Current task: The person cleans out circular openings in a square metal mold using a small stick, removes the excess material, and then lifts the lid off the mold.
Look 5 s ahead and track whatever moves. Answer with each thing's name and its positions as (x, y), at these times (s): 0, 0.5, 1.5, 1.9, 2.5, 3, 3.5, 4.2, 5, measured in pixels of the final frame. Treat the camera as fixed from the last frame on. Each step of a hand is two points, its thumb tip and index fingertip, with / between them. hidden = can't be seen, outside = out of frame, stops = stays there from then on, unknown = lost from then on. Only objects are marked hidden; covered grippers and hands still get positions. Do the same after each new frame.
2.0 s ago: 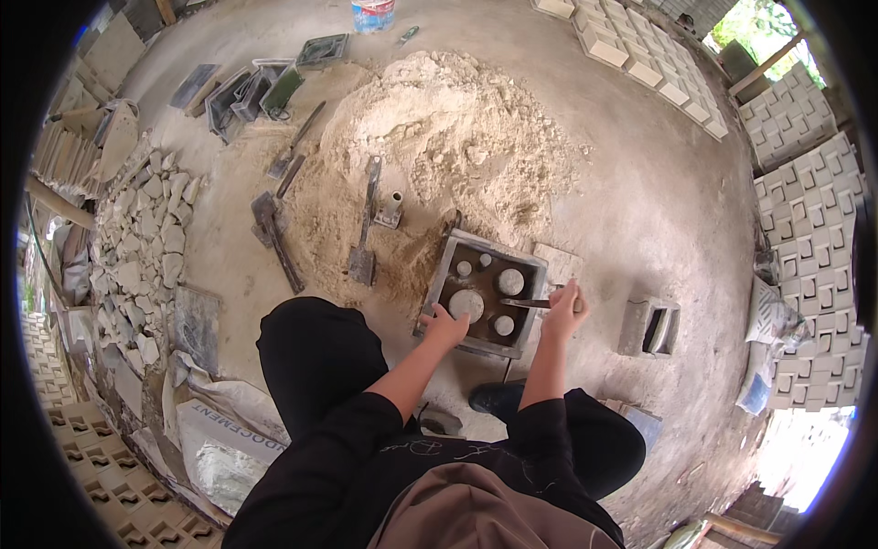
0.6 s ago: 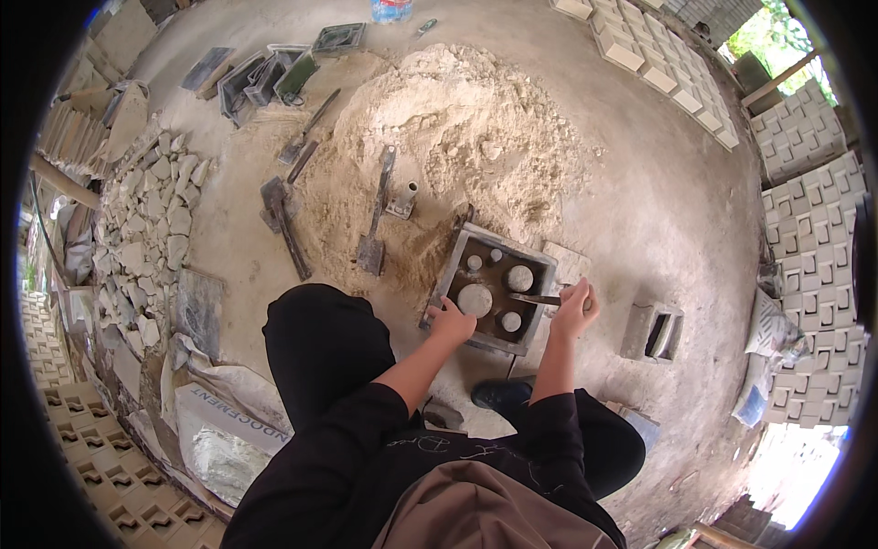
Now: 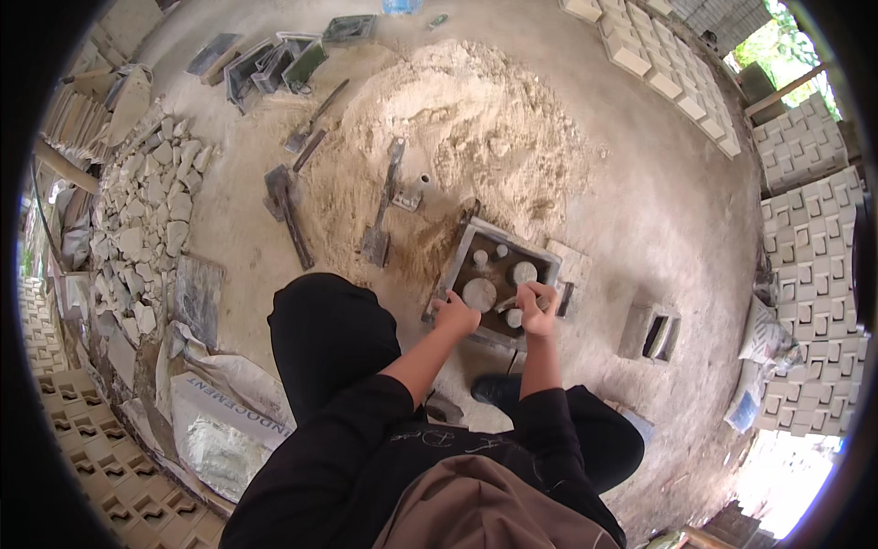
right hand: (524, 284)/(520, 295) (549, 295)/(543, 308) (522, 287)/(522, 298) (532, 293)/(529, 303) (519, 288)/(511, 293) (534, 276)/(527, 293) (539, 279)/(533, 298) (540, 279)/(531, 289) (536, 277)/(529, 283)

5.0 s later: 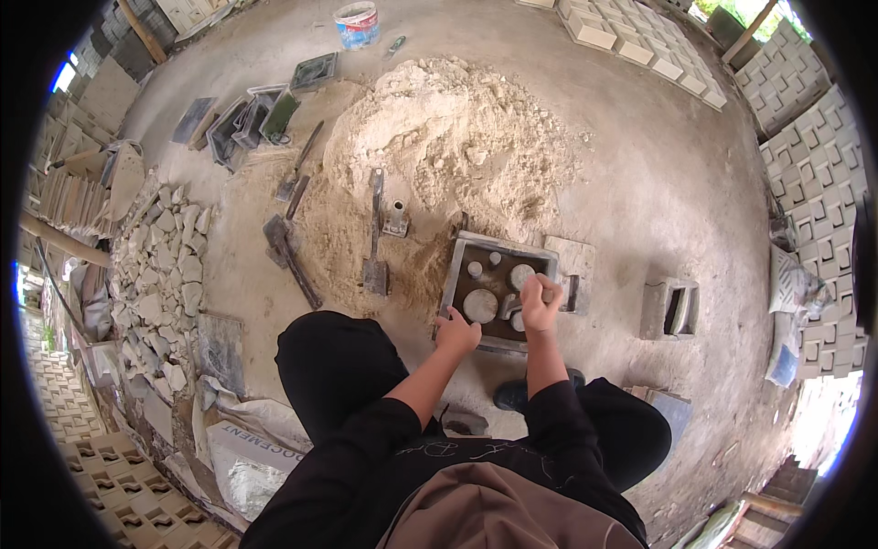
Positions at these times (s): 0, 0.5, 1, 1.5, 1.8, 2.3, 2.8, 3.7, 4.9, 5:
small metal tamping hammer: (517, 306) (519, 303) (508, 326) (517, 332) (513, 340) (514, 339) (514, 340) (503, 336) (497, 337) (493, 335)
left hand: (473, 328)/(445, 305) (471, 335)/(446, 307) (472, 338)/(446, 309) (468, 335)/(447, 307) (461, 331)/(447, 300) (460, 291)/(454, 275) (463, 302)/(456, 290) (473, 303)/(476, 298) (467, 292)/(468, 284) (466, 291)/(466, 284)
right hand: (532, 280)/(526, 287) (536, 284)/(534, 304) (516, 307)/(520, 322) (558, 319)/(546, 343) (539, 338)/(539, 363) (528, 332)/(535, 363) (528, 359)/(532, 373) (505, 352)/(515, 368) (506, 351)/(517, 365) (501, 347)/(508, 361)

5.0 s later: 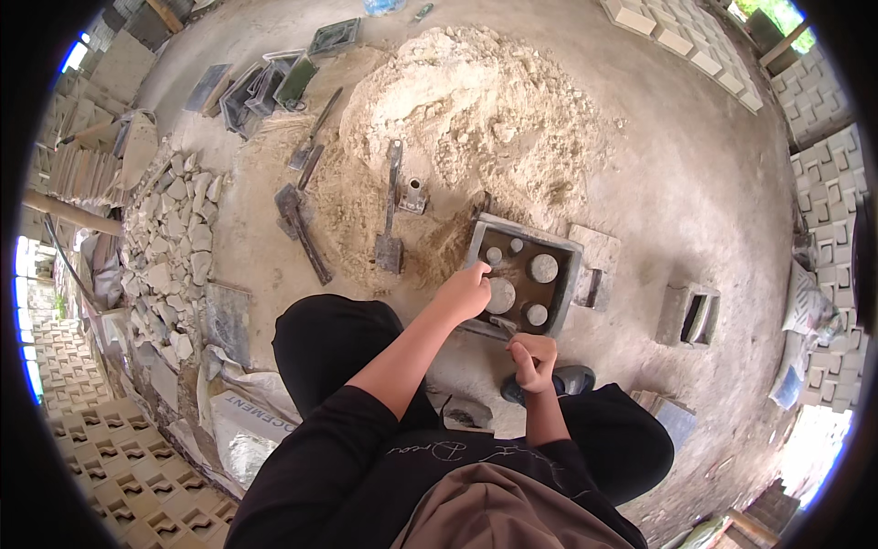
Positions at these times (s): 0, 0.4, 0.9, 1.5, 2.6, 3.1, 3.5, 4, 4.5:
small metal tamping hammer: (509, 331) (511, 328) (520, 336) (532, 329) (529, 315) (536, 326) (536, 320) (532, 305) (528, 313)
right hand: (516, 346)/(522, 360) (523, 340)/(525, 357) (546, 344)/(538, 357) (579, 322)/(563, 339) (555, 316)/(551, 339) (563, 319)/(553, 339) (554, 318)/(548, 334) (555, 296)/(551, 321) (562, 290)/(549, 314)

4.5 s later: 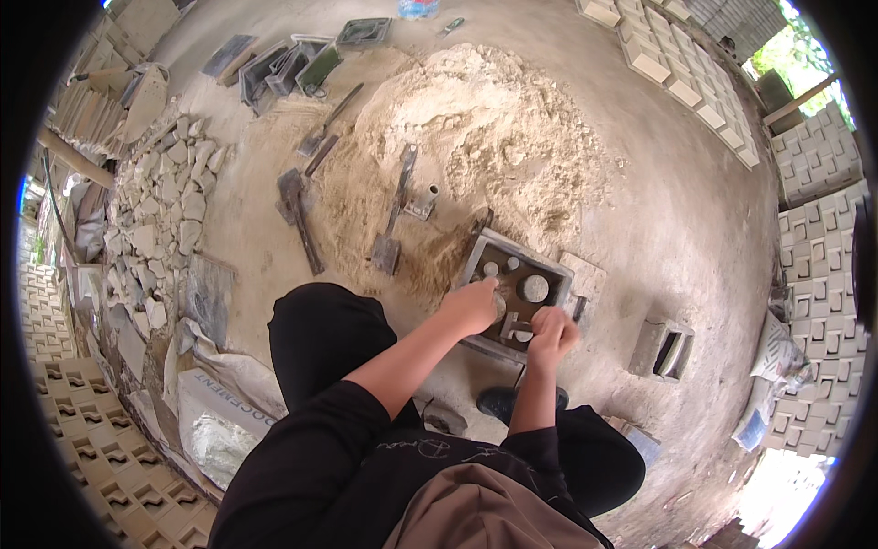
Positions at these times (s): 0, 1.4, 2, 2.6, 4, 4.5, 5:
small metal tamping hammer: (521, 327) (507, 336) (506, 342) (494, 342) (517, 339) (523, 347) (498, 340)
right hand: (556, 308)/(541, 330) (525, 336)/(527, 355) (531, 344)/(520, 371) (524, 340)/(521, 367) (552, 341)/(542, 363) (560, 349)/(549, 371) (513, 346)/(513, 363)

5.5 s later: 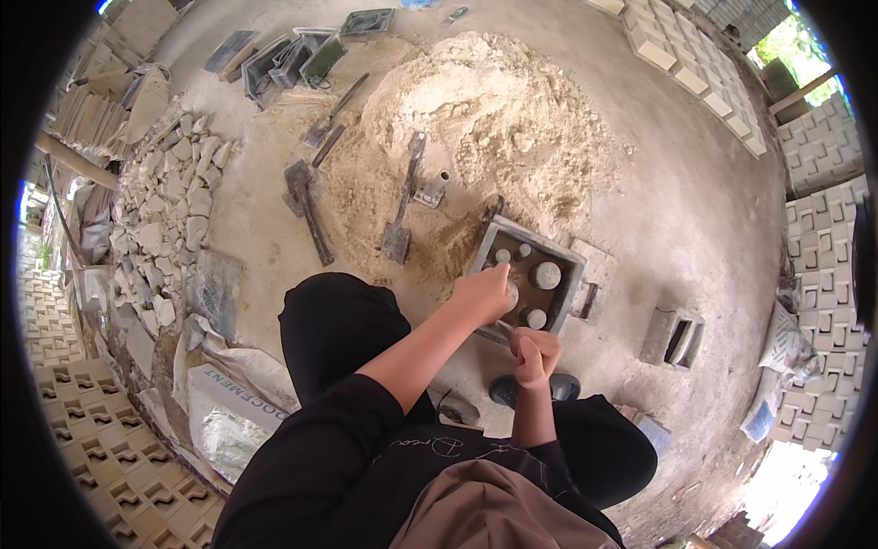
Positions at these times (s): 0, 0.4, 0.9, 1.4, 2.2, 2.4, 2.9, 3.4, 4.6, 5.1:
small metal tamping hammer: (508, 329) (506, 327) (515, 327) (529, 331) (551, 344) (539, 372) (542, 346) (550, 306) (526, 258) (528, 255)
left hand: (505, 284)/(501, 267) (506, 283)/(504, 265) (508, 282)/(504, 265) (507, 285)/(502, 267) (508, 278)/(505, 261) (509, 280)/(505, 263) (497, 279)/(499, 259) (488, 285)/(488, 271) (515, 220)/(514, 210) (522, 226)/(522, 215)
right hand: (526, 333)/(526, 354) (507, 342)/(514, 353) (535, 328)/(536, 351) (562, 321)/(557, 354) (581, 340)/(582, 366) (570, 346)/(573, 368) (587, 333)/(565, 355) (600, 279)/(583, 306) (576, 236)/(557, 258) (536, 207)/(531, 232)

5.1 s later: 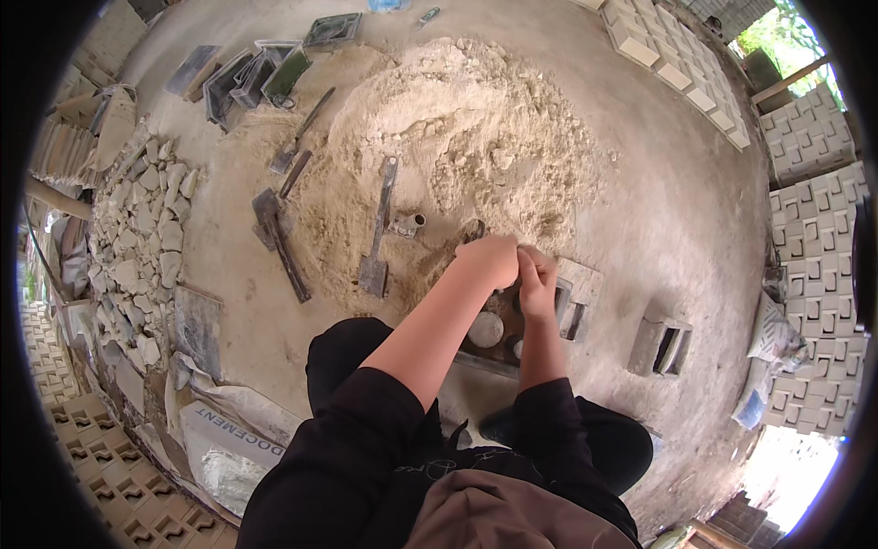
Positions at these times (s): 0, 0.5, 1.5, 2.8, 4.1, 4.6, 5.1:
small metal tamping hammer: (511, 299) (512, 296) (522, 315) (532, 301) (505, 301) (511, 305) (521, 312)
left hand: (505, 268)/(504, 252) (492, 254)/(494, 245) (483, 271)/(487, 254) (487, 266)/(492, 247) (494, 268)/(497, 255) stops
right hand: (520, 249)/(515, 276) (544, 269)/(539, 294) (560, 302)/(549, 326) (578, 282)/(567, 307) (522, 292)/(522, 308) (556, 291)/(544, 313) (501, 291)/(505, 312)

